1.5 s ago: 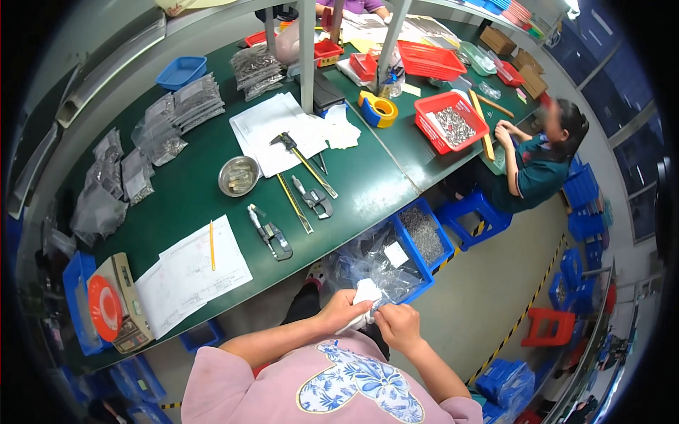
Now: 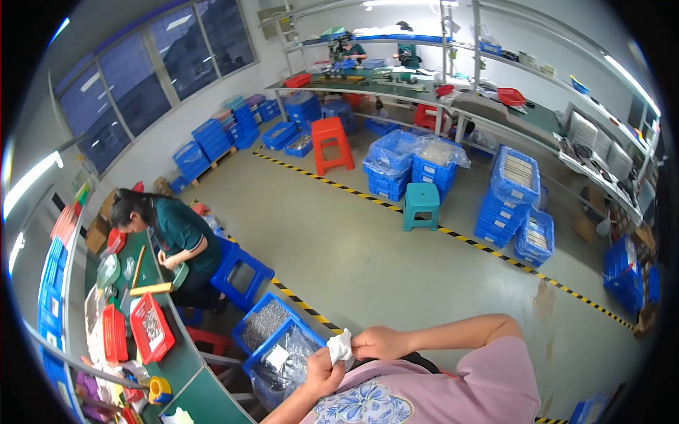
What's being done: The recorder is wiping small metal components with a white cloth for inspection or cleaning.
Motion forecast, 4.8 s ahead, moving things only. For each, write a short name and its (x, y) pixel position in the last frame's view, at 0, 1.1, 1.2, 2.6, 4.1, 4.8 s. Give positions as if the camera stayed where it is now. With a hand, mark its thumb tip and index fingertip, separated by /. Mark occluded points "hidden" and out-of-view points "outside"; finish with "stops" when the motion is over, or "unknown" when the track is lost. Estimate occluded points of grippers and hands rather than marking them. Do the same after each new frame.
white cloth: (339, 348) (344, 365) (344, 366) (343, 352) (218, 411) (245, 409)
thin black rod tool: hidden hidden hidden hidden (209, 400) (244, 404)
small silver metal component: hidden hidden hidden hidden (218, 408) (250, 408)
left hand: (340, 362)/(344, 358) (343, 357)/(352, 356) (343, 357)/(352, 356) (347, 360)/(351, 365) (218, 415)/(222, 405) (244, 408)/(253, 407)
right hand: (354, 353)/(358, 352) (357, 352)/(358, 346) (358, 352)/(359, 346) (356, 353)/(365, 355) (208, 396)/(230, 400) (242, 402)/(248, 402)

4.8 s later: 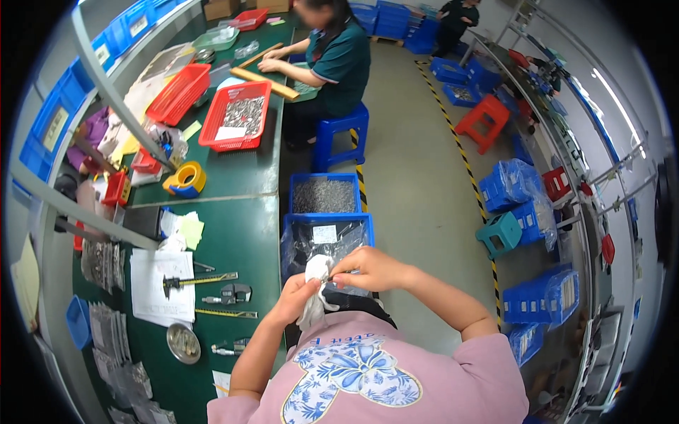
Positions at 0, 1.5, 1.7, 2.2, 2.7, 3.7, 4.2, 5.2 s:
white cloth: (316, 280) (322, 284) (314, 288) (294, 295) (268, 367) (261, 358) (244, 316) (294, 379)
small silver metal component: (324, 282) hidden hidden hidden (187, 224) hidden hidden hidden
small silver metal component: hidden hidden hidden hidden hidden (203, 238) (263, 327) (299, 370)
left hand: (317, 279)/(327, 283) (325, 286)/(332, 292) (317, 287)/(326, 291) (295, 291)/(306, 294) (265, 370)/(272, 365) (256, 364)/(263, 358) (241, 327)/(247, 311) (307, 377)/(304, 366)
right hand: (337, 276)/(335, 278) (336, 291)/(336, 281) (328, 290)/(328, 283) (302, 280)/(305, 275) (188, 223)/(192, 218) (206, 240)/(209, 233) (270, 322)/(265, 319) (314, 368)/(307, 370)

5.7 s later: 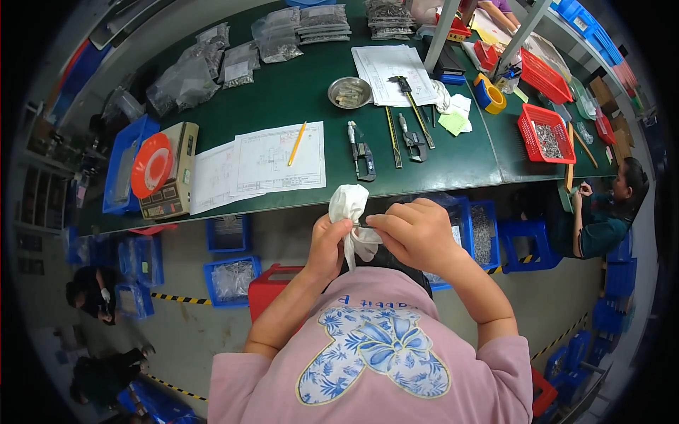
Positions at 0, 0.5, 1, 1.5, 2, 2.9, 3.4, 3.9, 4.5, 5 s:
white cloth: (349, 208) (350, 207) (348, 205) (342, 206) (349, 207) (362, 214) (364, 214) (365, 213) (375, 213) (375, 215)
thin black rod tool: (368, 226) (383, 227) (380, 222) (377, 222) (378, 225) (381, 229) (383, 229) (384, 228) stops
small silver metal component: (358, 225) (366, 227) (365, 223) (360, 223) (363, 225) (374, 229) (376, 229) (377, 228) hidden hidden
left hand: (347, 221)/(358, 217) (354, 222)/(362, 221) (354, 219)/(361, 221) (350, 226)/(355, 222) (354, 224)/(360, 224) (368, 229)/(375, 228) (370, 228)/(377, 228) (371, 225)/(377, 230) (379, 225)/(386, 227) (380, 225)/(375, 238)
right hand: (386, 231)/(381, 222) (386, 229)/(388, 222) (382, 226)/(388, 222) (378, 226)/(382, 223) (383, 225)/(386, 220) (387, 231)/(388, 225) (390, 231)/(393, 226) (391, 229)/(391, 223) (396, 227)/(398, 225) (397, 229)/(398, 225)

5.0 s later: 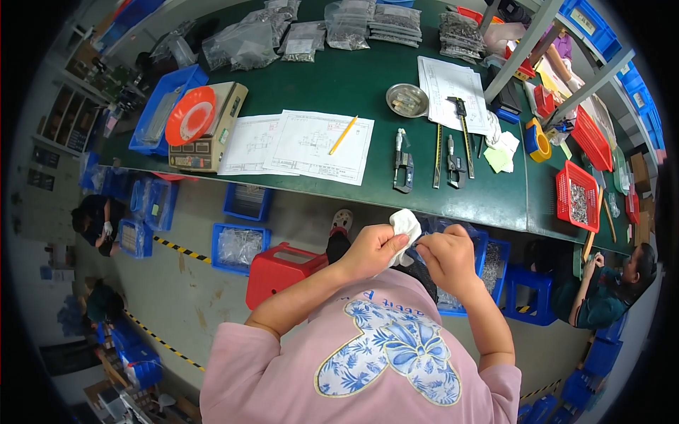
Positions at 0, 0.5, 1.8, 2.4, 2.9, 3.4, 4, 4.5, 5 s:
white cloth: (404, 228) (407, 230) (410, 225) (402, 236) (414, 232) (413, 236) (406, 240) (402, 244) (401, 245)
thin black rod tool: (415, 245) hidden hidden hidden hidden hidden hidden (433, 236) hidden
left hand: (406, 239)/(397, 250) (405, 243)/(396, 247) (410, 235)/(396, 243) (404, 234)/(394, 249) (416, 233)/(409, 249) (415, 232)/(411, 246) (414, 226)/(415, 241) stops
right hand: (421, 249)/(424, 245) (416, 256)/(417, 256) (422, 249)/(424, 245) (423, 254)/(428, 248) (433, 253)/(440, 251) (430, 254)/(437, 250) (432, 245)/(437, 242) (432, 240)/(440, 238) (428, 244)/(436, 244)

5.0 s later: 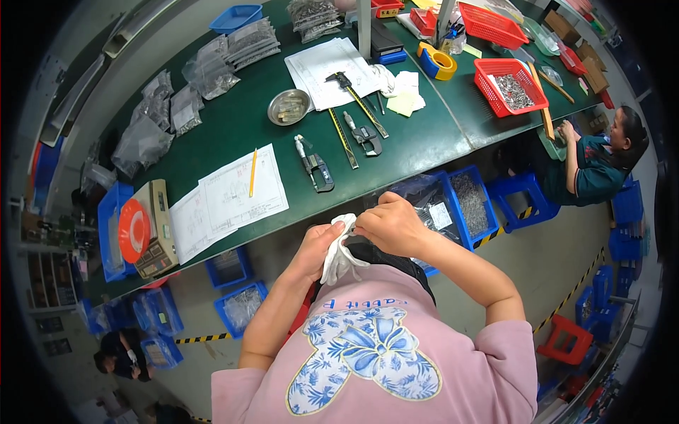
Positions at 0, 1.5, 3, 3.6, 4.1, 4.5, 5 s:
white cloth: (339, 246) (358, 222) (344, 229) (352, 232) (343, 233) stops
left hand: (341, 222)/(350, 235) (360, 244)/(351, 241) (351, 248)/(342, 251) (353, 228)/(360, 240) (340, 225)/(350, 235) (339, 222)/(351, 228) (340, 219)/(351, 223)
right hand: (362, 232)/(369, 228) (375, 230)/(385, 239) (360, 232)/(379, 249) (371, 237)/(375, 231) (363, 238)/(369, 235) (363, 233)/(369, 228) (366, 233)/(369, 224)

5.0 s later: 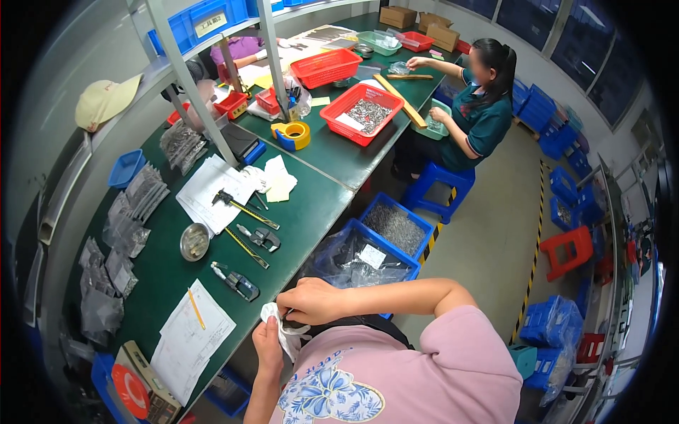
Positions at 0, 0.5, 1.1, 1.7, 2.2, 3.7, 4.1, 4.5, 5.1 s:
white cloth: (277, 322) (278, 327) (280, 321) (280, 324) (278, 322) (267, 318) (264, 320) (259, 322) (261, 325)
left hand: (269, 318)/(281, 316) (272, 321)/(285, 323) (278, 321)/(291, 328) (276, 322)/(290, 329) (277, 323)/(292, 329) (267, 321)/(278, 313) (269, 331)/(275, 320) (271, 329)/(279, 322) (264, 333)/(269, 322)
right hand: (292, 319)/(290, 310) (289, 321)/(291, 315) (290, 321)/(291, 313) (291, 326)/(292, 317) (288, 325)/(285, 316) (288, 338)/(288, 332) (279, 320)/(274, 317) (281, 317)/(273, 315) (291, 318)/(281, 317)

